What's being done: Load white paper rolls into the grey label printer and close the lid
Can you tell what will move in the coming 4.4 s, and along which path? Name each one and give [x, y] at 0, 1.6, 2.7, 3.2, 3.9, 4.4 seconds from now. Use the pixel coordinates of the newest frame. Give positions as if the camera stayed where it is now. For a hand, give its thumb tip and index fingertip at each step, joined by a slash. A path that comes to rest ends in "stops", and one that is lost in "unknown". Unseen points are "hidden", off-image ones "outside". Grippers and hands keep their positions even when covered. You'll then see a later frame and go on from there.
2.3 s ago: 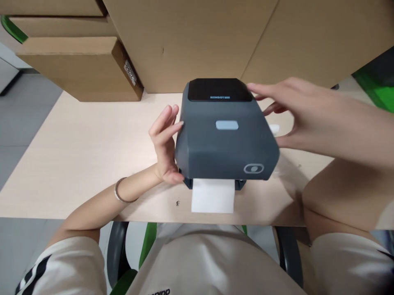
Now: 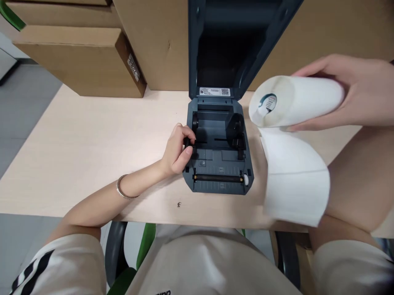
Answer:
large white label roll: [297, 102] [257, 121] stops
small white paper roll: hidden [321, 125] [209, 132] [210, 131] stops
right hand: [278, 129]/[280, 83] [295, 113]/[282, 114] [234, 159]/[228, 171] [240, 174]/[215, 169] [229, 174]/[214, 174] [218, 175]/[211, 178]

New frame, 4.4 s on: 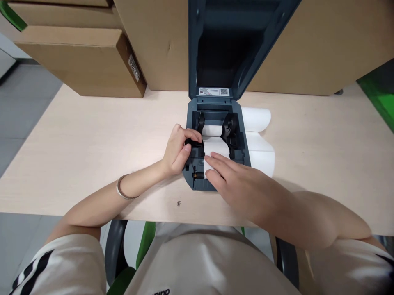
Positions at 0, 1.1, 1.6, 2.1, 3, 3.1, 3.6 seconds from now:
grey label printer lid: [229, 45] [229, 45] [234, 33] [231, 132] [262, 90] [256, 46] [229, 46]
left hand: [192, 150]/[197, 143] [189, 149]/[197, 134] [169, 129]/[175, 118] [171, 130]/[175, 115] [186, 141]/[185, 116] [191, 147]/[189, 121] [193, 147]/[204, 138]
right hand: [217, 174]/[210, 176] [284, 109]/[262, 123] [285, 65]/[252, 38] [261, 141]/[234, 88] [270, 124]/[262, 67] [271, 79]/[275, 74] [259, 75]/[291, 37]

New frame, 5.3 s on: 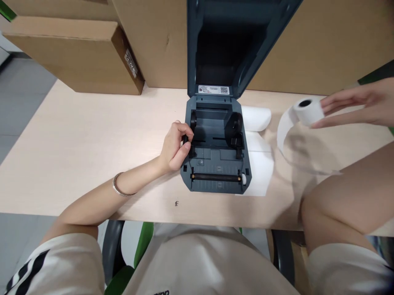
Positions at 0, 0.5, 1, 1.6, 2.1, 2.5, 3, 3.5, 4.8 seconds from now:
grey label printer lid: [229, 43] [229, 43] [229, 43] [229, 43] [229, 43] [229, 43] [229, 43] [229, 43] [224, 142]
large white label roll: [255, 119] [255, 119] [253, 118] [224, 107] [214, 117] [213, 130] stops
left hand: [191, 149]/[190, 137] [191, 147]/[192, 137] [190, 147]/[191, 136] [189, 147]/[189, 136] [190, 147]/[190, 137] [190, 148]/[190, 137] [189, 148]/[193, 136] [187, 150]/[191, 130] [172, 173]/[196, 137]

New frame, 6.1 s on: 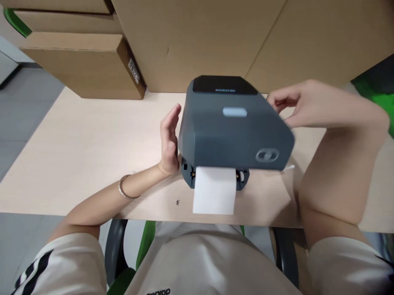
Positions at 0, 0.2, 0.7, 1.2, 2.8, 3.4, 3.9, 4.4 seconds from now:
grey label printer lid: [233, 123] [248, 46] [231, 49] [222, 53] stops
large white label roll: [214, 190] [214, 190] [214, 190] [213, 127] [251, 121] stops
small white paper roll: [264, 124] [264, 124] [264, 124] hidden hidden hidden [238, 114] [208, 134]
left hand: [164, 145]/[180, 110] [180, 142]/[190, 130] [189, 144]/[197, 133] [190, 144]/[194, 132] [189, 143]/[193, 126] stops
right hand: [258, 132]/[270, 123] [264, 88]/[276, 86] [245, 72]/[265, 70] [209, 133]/[213, 119] [252, 126]/[249, 107] unknown

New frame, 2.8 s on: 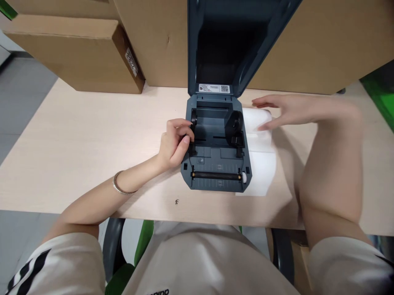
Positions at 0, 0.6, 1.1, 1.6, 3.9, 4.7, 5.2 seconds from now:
grey label printer lid: [229, 43] [229, 43] [229, 43] [229, 43] [261, 47] [220, 138] [227, 136]
small white paper roll: hidden hidden [242, 112] [209, 133] [213, 129] stops
left hand: [190, 141]/[194, 124] [189, 141]/[194, 124] [188, 141]/[193, 126] [189, 143]/[193, 126] [165, 123]/[171, 109] [174, 124]/[180, 115] [175, 123]/[179, 117]

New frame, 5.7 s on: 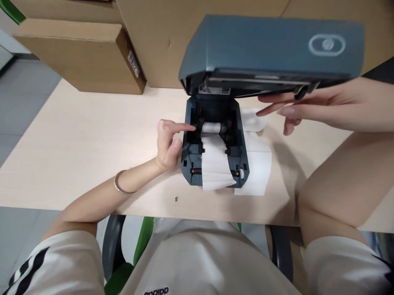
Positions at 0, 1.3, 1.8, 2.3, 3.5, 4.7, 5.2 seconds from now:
grey label printer lid: [262, 56] [226, 44] [226, 44] [226, 44] [226, 44] [226, 44] [234, 36]
large white label roll: [253, 120] [253, 120] [253, 120] [247, 118] [210, 118] [212, 124] [212, 124]
small white paper roll: [212, 128] hidden [266, 129] hidden hidden [267, 131] [267, 131]
left hand: [175, 144]/[192, 129] [192, 150]/[191, 136] [193, 149]/[191, 136] [193, 151]/[188, 136] [193, 151]/[190, 137] [183, 150]/[189, 127] [169, 131]/[170, 105]

